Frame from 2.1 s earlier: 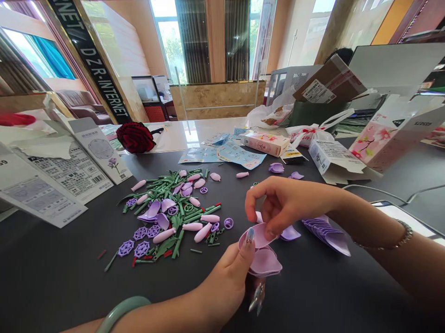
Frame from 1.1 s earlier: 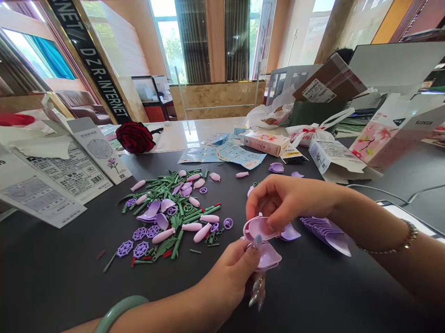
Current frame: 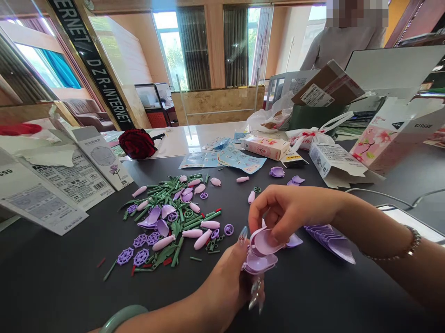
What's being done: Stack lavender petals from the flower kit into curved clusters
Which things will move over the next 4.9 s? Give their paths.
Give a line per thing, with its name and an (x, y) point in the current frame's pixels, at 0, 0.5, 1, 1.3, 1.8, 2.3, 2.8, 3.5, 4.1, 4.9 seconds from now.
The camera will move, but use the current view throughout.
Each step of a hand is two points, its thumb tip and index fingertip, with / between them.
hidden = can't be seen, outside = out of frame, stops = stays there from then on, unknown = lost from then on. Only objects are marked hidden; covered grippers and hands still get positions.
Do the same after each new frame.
stack of pale lavender petals: (261, 253) (261, 251) (255, 245) (252, 245) (252, 244) (251, 247) (251, 249) (251, 246) (250, 248) (259, 254)
left hand: (247, 233)/(257, 255) (248, 230)/(260, 259) (237, 225)/(252, 253) (233, 228)/(250, 250) (236, 225)/(249, 248) (238, 225)/(251, 253) (238, 227)/(252, 256) (233, 228)/(249, 252) (234, 228)/(249, 252) (248, 229)/(256, 259)
right hand: (274, 249)/(257, 238) (259, 242)/(253, 237) (250, 238)/(252, 232) (250, 242)/(250, 237) (249, 237)/(238, 239) (249, 231)/(240, 237) (247, 225)/(237, 227) (247, 230)/(237, 234) (263, 223)/(251, 217) (259, 245)/(241, 249)

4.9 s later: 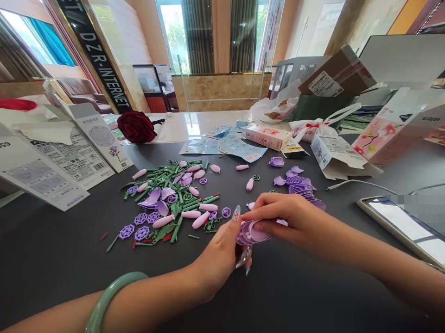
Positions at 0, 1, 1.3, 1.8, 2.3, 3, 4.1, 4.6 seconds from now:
left hand: (245, 209)/(250, 237) (235, 208)/(246, 239) (234, 206)/(247, 237) (235, 203)/(249, 238) (234, 205)/(247, 238) (232, 208)/(250, 235) stops
right hand: (254, 224)/(236, 227) (258, 222)/(244, 228) (256, 223)/(242, 229) (251, 225)/(235, 232) (250, 223)/(236, 232) (251, 221)/(239, 230) (250, 224)/(234, 224) (252, 225)/(249, 232)

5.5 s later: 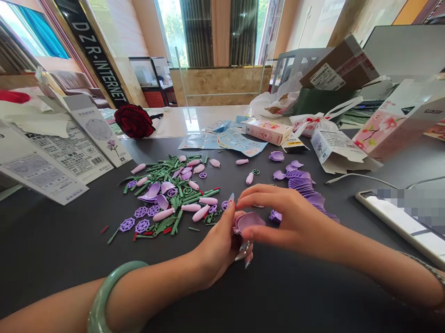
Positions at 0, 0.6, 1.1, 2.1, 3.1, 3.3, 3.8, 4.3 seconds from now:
stack of pale lavender petals: (249, 224) (252, 230) (249, 235) (249, 235) (258, 225) (259, 223) (256, 220) (257, 217)
left hand: (234, 196)/(251, 231) (234, 195)/(256, 235) (237, 198)/(254, 236) (244, 201)/(255, 238) (236, 197)/(262, 238) (235, 196)/(261, 237) stops
right hand: (240, 234)/(233, 217) (255, 247)/(237, 221) (250, 248)/(245, 244) (260, 233)/(243, 227) (259, 235)/(255, 237) (259, 232)/(253, 232) (258, 229)/(248, 224) (258, 228)/(248, 218)

